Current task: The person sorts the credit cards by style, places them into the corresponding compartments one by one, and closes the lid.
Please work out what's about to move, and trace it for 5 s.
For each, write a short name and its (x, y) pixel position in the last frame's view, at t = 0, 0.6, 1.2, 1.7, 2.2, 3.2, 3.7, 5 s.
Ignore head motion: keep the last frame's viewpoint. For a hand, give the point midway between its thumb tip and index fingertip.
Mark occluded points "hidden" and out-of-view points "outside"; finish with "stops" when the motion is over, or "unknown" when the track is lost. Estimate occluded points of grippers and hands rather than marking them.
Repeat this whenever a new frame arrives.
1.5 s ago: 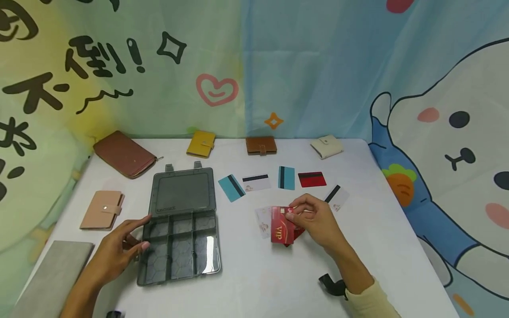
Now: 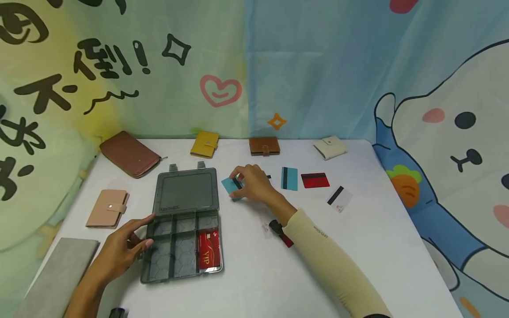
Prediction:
blue card: (233, 186) (238, 195) (229, 209) (190, 247) (186, 257) stops
white patterned card: (261, 182) (261, 182) (261, 182) (261, 182) (261, 182) (258, 184) (241, 185) (167, 253)
right hand: (237, 186) (241, 189) (229, 193) (194, 231) (189, 241) (259, 180) (246, 174) (173, 240)

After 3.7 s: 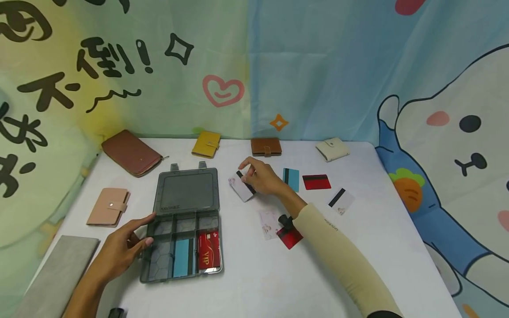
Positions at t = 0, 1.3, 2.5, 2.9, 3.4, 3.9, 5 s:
white patterned card: (242, 185) (166, 253) (159, 261) (159, 261) (159, 261) (159, 261) hidden
white patterned card: (270, 223) (270, 223) (270, 223) (268, 222) (239, 219) (182, 245) (160, 260)
right hand: (247, 175) (173, 239) (262, 213) (268, 215) (239, 209) (191, 233) (170, 243)

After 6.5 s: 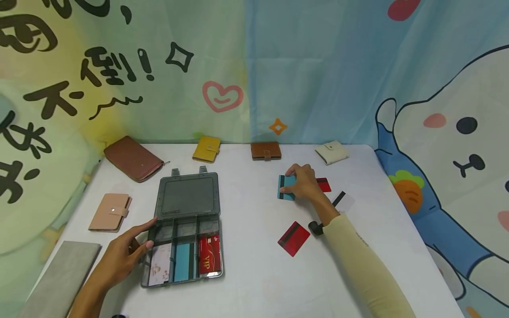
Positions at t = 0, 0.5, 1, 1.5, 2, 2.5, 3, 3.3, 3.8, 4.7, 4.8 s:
blue card: (286, 187) (255, 202) (206, 239) (187, 258) (186, 262) stops
red card with black stripe: (293, 238) (293, 238) (293, 238) (293, 238) (293, 238) (293, 238) (291, 241) (269, 244) (220, 244) (210, 258) (210, 258)
right hand: (289, 180) (256, 193) (210, 227) (191, 245) (202, 243) (272, 234) (288, 241) (269, 228) (228, 229) (231, 226) (243, 215)

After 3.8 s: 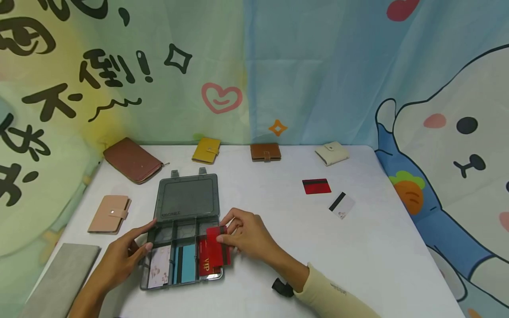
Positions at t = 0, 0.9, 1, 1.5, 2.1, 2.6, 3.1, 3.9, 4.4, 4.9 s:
red card with black stripe: (219, 246) (209, 260) (209, 260) (209, 260) (209, 260) (209, 260) (209, 260) hidden hidden hidden
red card with black stripe: (317, 186) (317, 186) (317, 186) (308, 185) (309, 194) (265, 217) (220, 249) (211, 258) stops
right hand: (227, 230) (230, 227) (242, 216) (298, 184) (307, 190) (268, 202) (227, 233) (235, 236) (305, 210) (338, 206)

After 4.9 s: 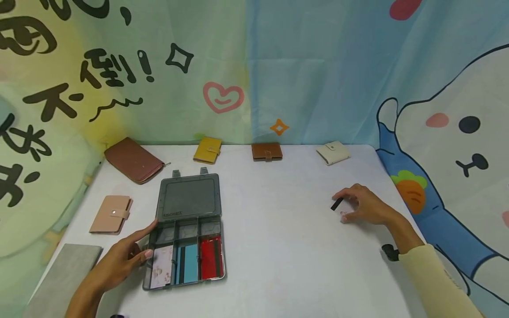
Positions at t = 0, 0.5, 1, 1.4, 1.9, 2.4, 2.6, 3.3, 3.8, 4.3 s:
white patterned card: (344, 207) (342, 213) (290, 236) (237, 242) (170, 262) (164, 265) (169, 265) (169, 265) (169, 265) hidden
right hand: (340, 206) (337, 211) (289, 221) (242, 228) (182, 244) (181, 236) (206, 207) (227, 180) (235, 196) (217, 254)

